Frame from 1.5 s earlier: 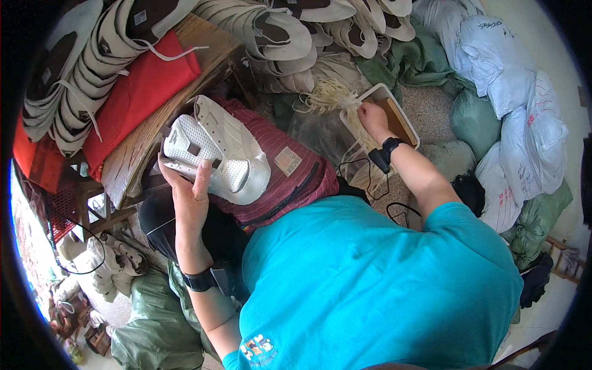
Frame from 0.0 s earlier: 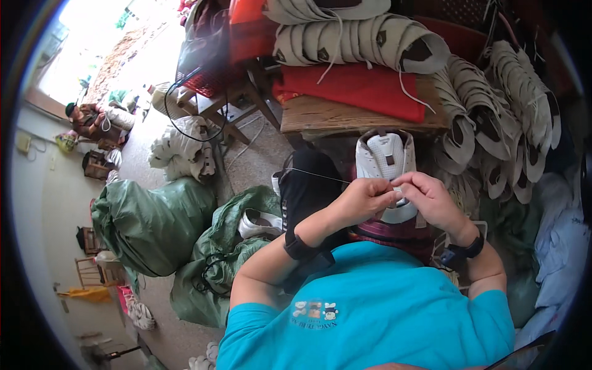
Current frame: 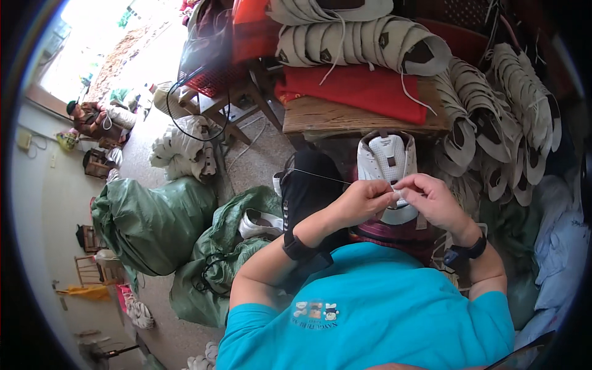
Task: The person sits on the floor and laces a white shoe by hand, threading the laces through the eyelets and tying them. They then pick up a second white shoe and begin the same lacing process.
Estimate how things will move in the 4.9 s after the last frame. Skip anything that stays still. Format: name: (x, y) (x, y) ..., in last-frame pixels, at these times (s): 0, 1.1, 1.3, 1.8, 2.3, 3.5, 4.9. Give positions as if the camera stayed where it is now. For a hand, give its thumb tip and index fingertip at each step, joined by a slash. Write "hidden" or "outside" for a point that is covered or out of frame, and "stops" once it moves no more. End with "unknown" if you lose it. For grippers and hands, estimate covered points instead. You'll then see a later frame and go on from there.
white shoelace: (397, 191) (391, 139) (392, 150) (392, 180) (397, 178) (388, 181) (393, 183)
left hand: (398, 195)/(392, 206) (387, 159)/(381, 136) (382, 153)/(375, 130) (376, 189)/(378, 171) (380, 193)/(388, 177) (383, 189)/(381, 178) (368, 180)/(365, 188)
right hand: (407, 193)/(398, 184) (402, 135)/(401, 131) (402, 131)/(402, 126) (417, 181)/(416, 178) (402, 180)/(406, 176) (396, 177)/(394, 177) (499, 228)/(500, 223)

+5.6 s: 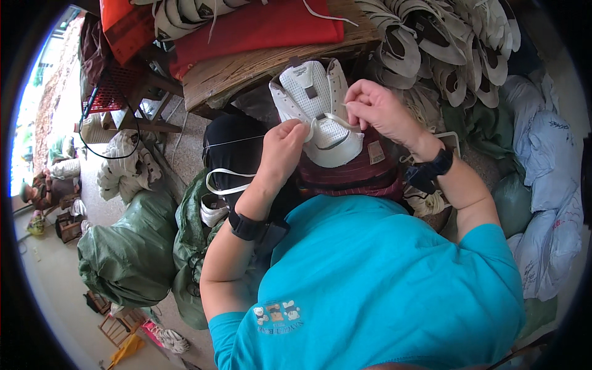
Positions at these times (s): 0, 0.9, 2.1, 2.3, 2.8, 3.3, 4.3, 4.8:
white shoelace: (324, 117) (303, 140) (305, 132) (305, 132) (306, 127) (313, 118) (310, 103) (304, 113)
left hand: (304, 123)/(310, 135) (295, 131)/(302, 105) (311, 111)/(298, 112) (312, 107)/(302, 108) (302, 121)/(302, 119) (310, 95)/(308, 95) (304, 94)/(304, 93) (288, 97)/(291, 93)
right hand: (350, 105)/(347, 103) (339, 115)/(332, 98) (342, 115)/(332, 96) (343, 115)/(333, 96) (341, 118)/(332, 97) (341, 117)/(337, 97) (314, 88)/(311, 90) (316, 101)/(306, 94)

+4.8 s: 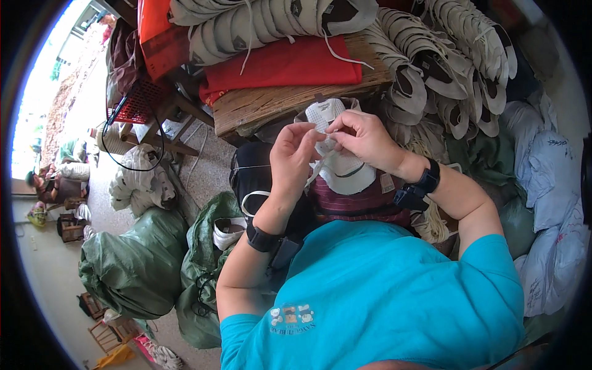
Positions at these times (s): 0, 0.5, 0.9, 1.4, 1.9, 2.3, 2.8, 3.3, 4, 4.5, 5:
white shoelace: (326, 146) (376, 137) (328, 138) (328, 138) (326, 130) (329, 149) (324, 145) (323, 145) (324, 146) (308, 135) (302, 102)
left hand: (313, 132)/(315, 128) (363, 163)/(375, 163) (276, 100)/(308, 107) (275, 104)/(301, 105) (269, 67)/(294, 67) (290, 110)/(302, 114) (325, 161)/(318, 152) (327, 157)/(313, 156) (323, 164)/(317, 160) (244, 82)/(259, 99) (191, 43)/(224, 45)

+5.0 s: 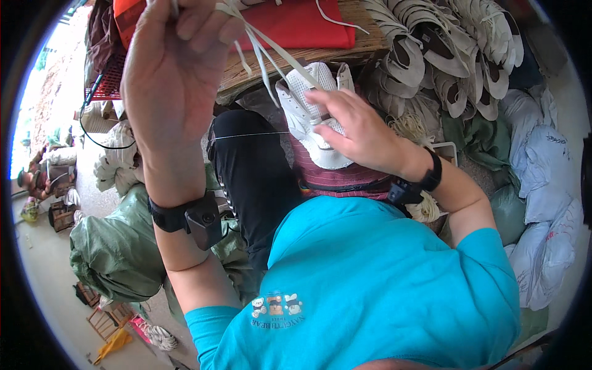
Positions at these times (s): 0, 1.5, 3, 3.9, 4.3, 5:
white shoelace: (279, 60) (323, 110) (316, 114) (325, 113) (323, 113) (319, 108)
left hand: (146, 2)/outside (292, 108)/(303, 122) (305, 124)/(295, 128) (304, 119)/(294, 110) (307, 108)/(301, 108) (278, 20)/(285, 29)
right hand: (320, 128)/(310, 102) (353, 94)/(351, 93) (344, 114)/(340, 106) (346, 105)/(349, 96) (335, 102)/(344, 97) (313, 54)/(306, 64)

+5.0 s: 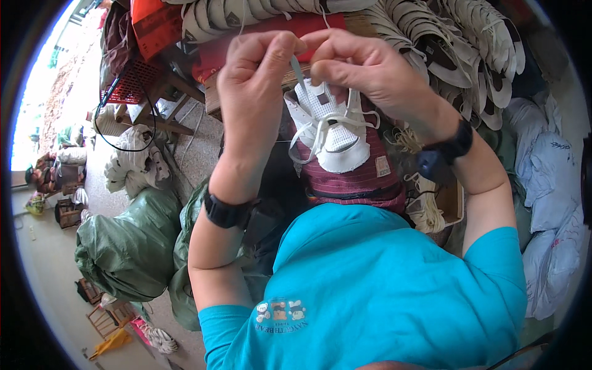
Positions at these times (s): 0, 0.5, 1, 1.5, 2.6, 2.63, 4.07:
white shoelace: (324, 118) (329, 101) (328, 111) (325, 114) (314, 117) (314, 117) (321, 122)
left hand: (288, 37)/(294, 45) (345, 106)/(358, 106) (184, 103)/(190, 98) (131, 142)/(133, 137) (163, 131)/(175, 123) (164, 130)/(176, 122) (296, 128)/(298, 131)
right hand: (318, 69)/(312, 78) outside/(280, 16) (477, 12)/(468, 6) (499, 32)/(494, 29) (345, 123)/(345, 119) (343, 125)/(343, 120) (346, 107)/(345, 98)

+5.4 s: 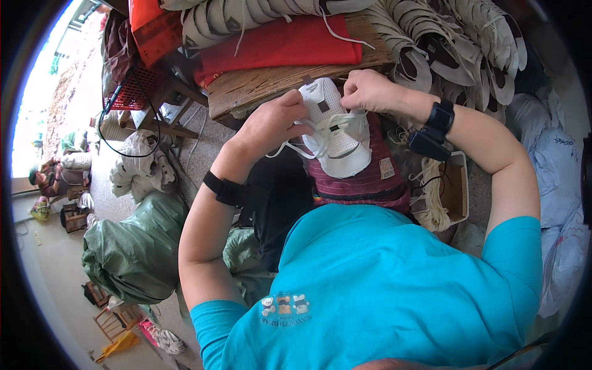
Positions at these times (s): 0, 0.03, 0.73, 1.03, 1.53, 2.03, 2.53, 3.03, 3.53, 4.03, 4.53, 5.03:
white shoelace: (327, 125) (327, 125) (327, 125) (330, 126) (330, 129) (333, 127) (333, 126) (328, 129) (311, 130) (322, 127) (332, 124) (337, 119)
left hand: (305, 131)/(303, 120) (306, 131)/(303, 121) (307, 90)/(317, 98) (314, 113)/(307, 111) (318, 120)/(312, 114) (321, 117)/(315, 113) (313, 115)/(306, 111) (317, 117)/(310, 115) (286, 113)/(296, 110) (291, 110)/(287, 106) (311, 116)/(310, 112) (315, 116)/(308, 111)
right hand: (341, 103)/(352, 104) (340, 101)/(351, 103) (334, 97)/(334, 101) (340, 100)/(336, 96) (327, 112)/(319, 107) (334, 105)/(328, 95) (343, 103)/(336, 93) (332, 109)/(323, 102) (296, 108)/(296, 103) (305, 84)/(302, 81) (316, 78)/(311, 74) (339, 67)/(333, 66)

